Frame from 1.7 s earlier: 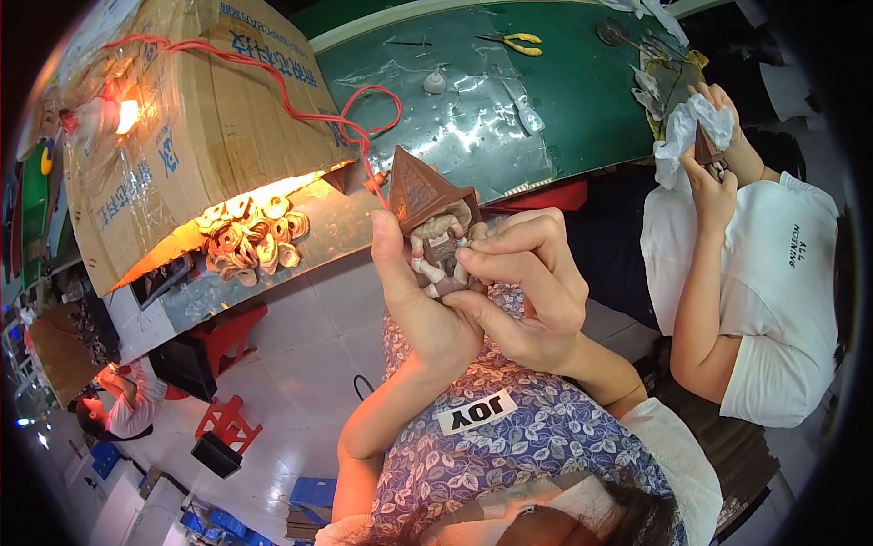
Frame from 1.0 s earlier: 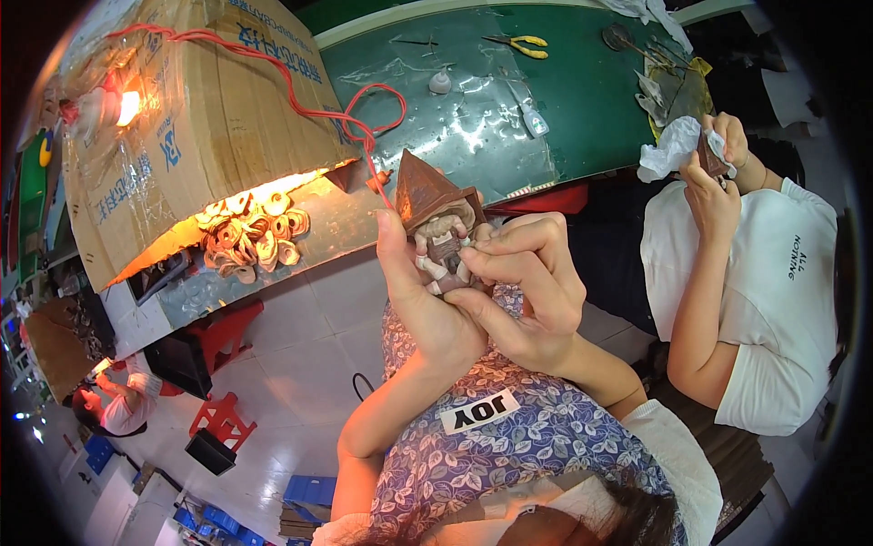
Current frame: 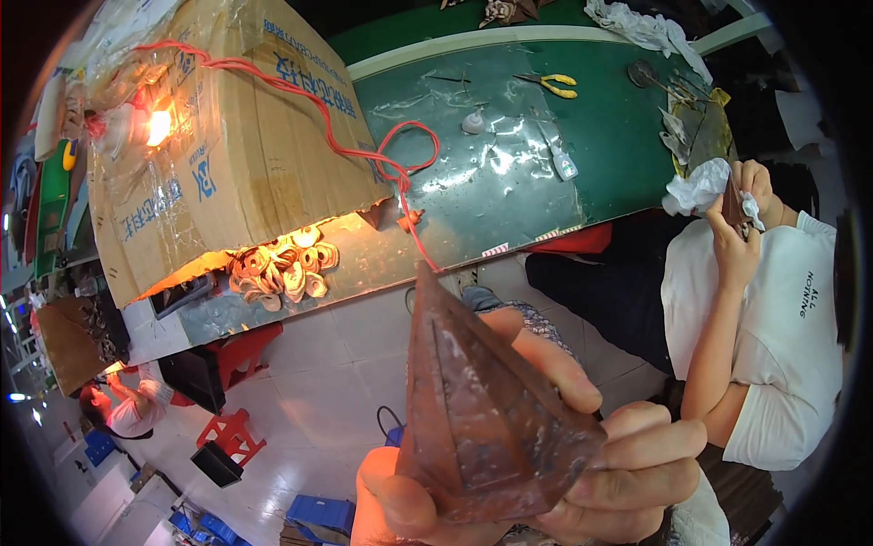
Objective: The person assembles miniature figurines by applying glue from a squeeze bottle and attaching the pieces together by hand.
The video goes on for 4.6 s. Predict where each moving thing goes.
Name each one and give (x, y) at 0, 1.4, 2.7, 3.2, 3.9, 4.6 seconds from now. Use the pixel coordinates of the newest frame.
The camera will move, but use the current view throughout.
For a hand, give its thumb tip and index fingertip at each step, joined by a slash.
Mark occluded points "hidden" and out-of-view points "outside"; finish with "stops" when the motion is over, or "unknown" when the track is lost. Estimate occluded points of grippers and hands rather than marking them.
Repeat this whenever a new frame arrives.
figurine with brown pyramid helmet: (484, 423) (432, 313) (390, 313) (413, 296) (416, 286) (425, 280)
left hand: (318, 467)/(431, 303) (346, 312)/(436, 284) (317, 312)/(376, 255) (357, 300)/(372, 249) (382, 253)/(410, 226) (401, 245)/(443, 228)
right hand: (505, 484)/(545, 516) (468, 387)/(480, 363) (420, 385)/(435, 363) (435, 393)/(454, 370) (443, 385)/(460, 361) (458, 376)/(472, 354)

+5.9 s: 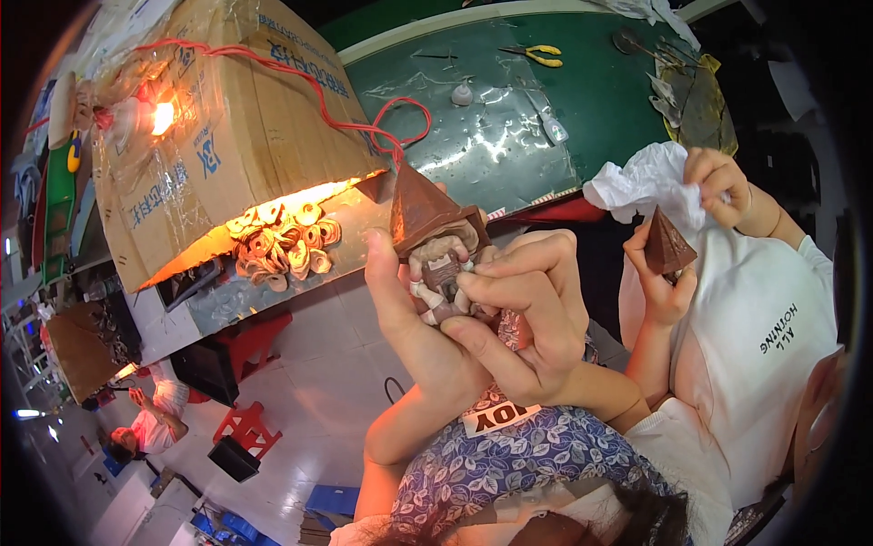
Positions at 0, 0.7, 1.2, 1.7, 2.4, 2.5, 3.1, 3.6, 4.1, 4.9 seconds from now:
figurine with brown pyramid helmet: (436, 246) (437, 233) (451, 224) (479, 194) (475, 183) (478, 181) (471, 184) (475, 189) (456, 202) (424, 221)
left hand: (363, 238)/(436, 211) (353, 235)/(433, 188) (379, 221)/(453, 185) (380, 240)/(367, 221) (377, 255)/(388, 228) (381, 253)/(391, 226) (397, 247)/(413, 219) (394, 248)/(396, 242) (379, 222)/(384, 207) (349, 227)/(396, 187)
right hand: (458, 322)/(472, 284) (478, 312)/(476, 276) (468, 300)/(476, 281) (681, 190)/(676, 185) (664, 226)/(670, 219) (675, 239)/(681, 232) (668, 227)/(676, 220) (690, 164)/(686, 157) (676, 182)/(664, 173) (479, 297)/(488, 270)

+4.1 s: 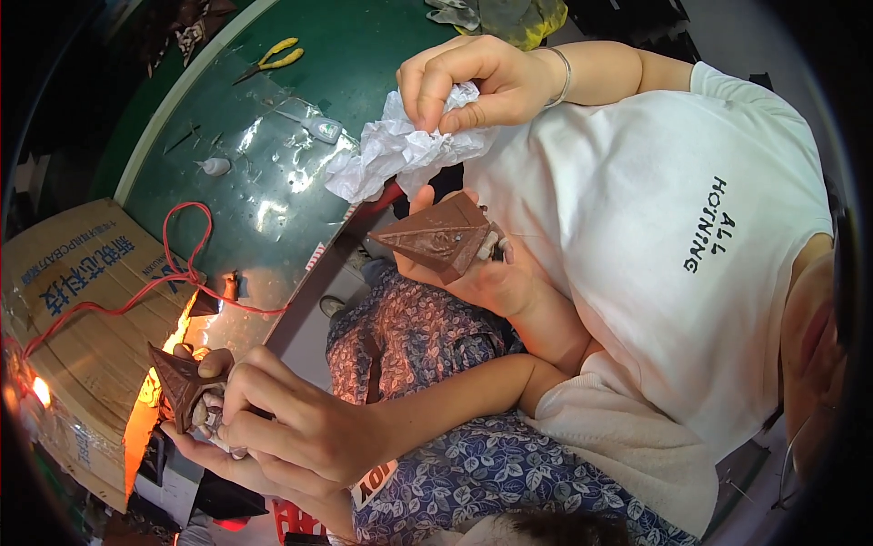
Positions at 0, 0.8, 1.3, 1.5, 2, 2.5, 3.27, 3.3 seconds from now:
figurine with brown pyramid helmet: (194, 394) (194, 412) (220, 395) (220, 402) (313, 252) hidden hidden hidden
left hand: (197, 383)/(187, 377) (171, 427)/(174, 370) (175, 415)/(201, 344) (182, 426)/(206, 374) (271, 241)/(309, 240) (342, 229)/(346, 214) (308, 432)/(299, 419) (303, 436)/(294, 422)
right hand: (452, 135)/(429, 135) (255, 467)/(238, 456) (284, 426)/(258, 419) (287, 432)/(256, 421) (375, 293)/(370, 247) (371, 297)/(361, 274) (190, 288)/(177, 259) (184, 274)/(175, 242)

